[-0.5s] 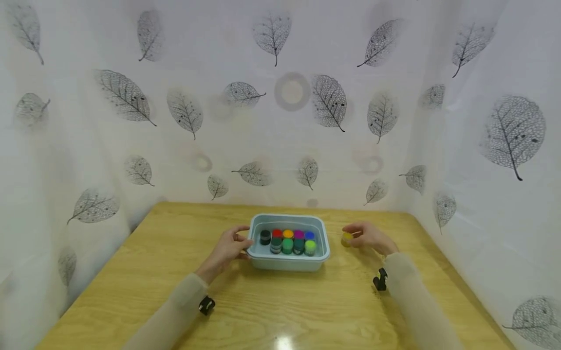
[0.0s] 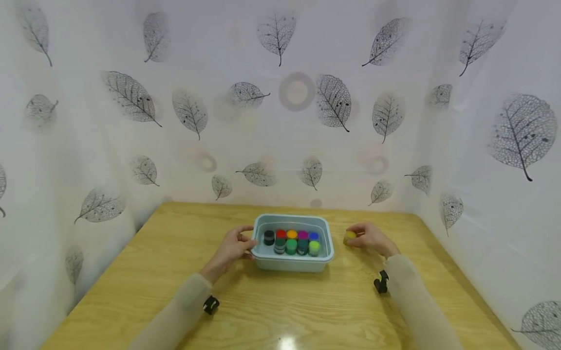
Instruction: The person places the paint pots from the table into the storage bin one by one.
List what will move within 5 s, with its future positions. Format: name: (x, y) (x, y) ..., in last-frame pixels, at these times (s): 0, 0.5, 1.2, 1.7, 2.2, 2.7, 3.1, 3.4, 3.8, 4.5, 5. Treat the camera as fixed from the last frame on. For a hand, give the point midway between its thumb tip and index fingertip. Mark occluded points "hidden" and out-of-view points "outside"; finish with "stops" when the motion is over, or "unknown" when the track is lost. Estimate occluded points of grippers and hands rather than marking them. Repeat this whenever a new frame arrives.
yellow paint pot: (350, 237) (343, 230) (339, 224) (328, 226) (314, 227) (300, 233) (292, 234) (285, 238) (275, 239) (269, 243) (268, 245)
right hand: (347, 236) (341, 230) (337, 225) (324, 226) (312, 228) (297, 234) (289, 236) (281, 239) (272, 239) (266, 244) (266, 246)

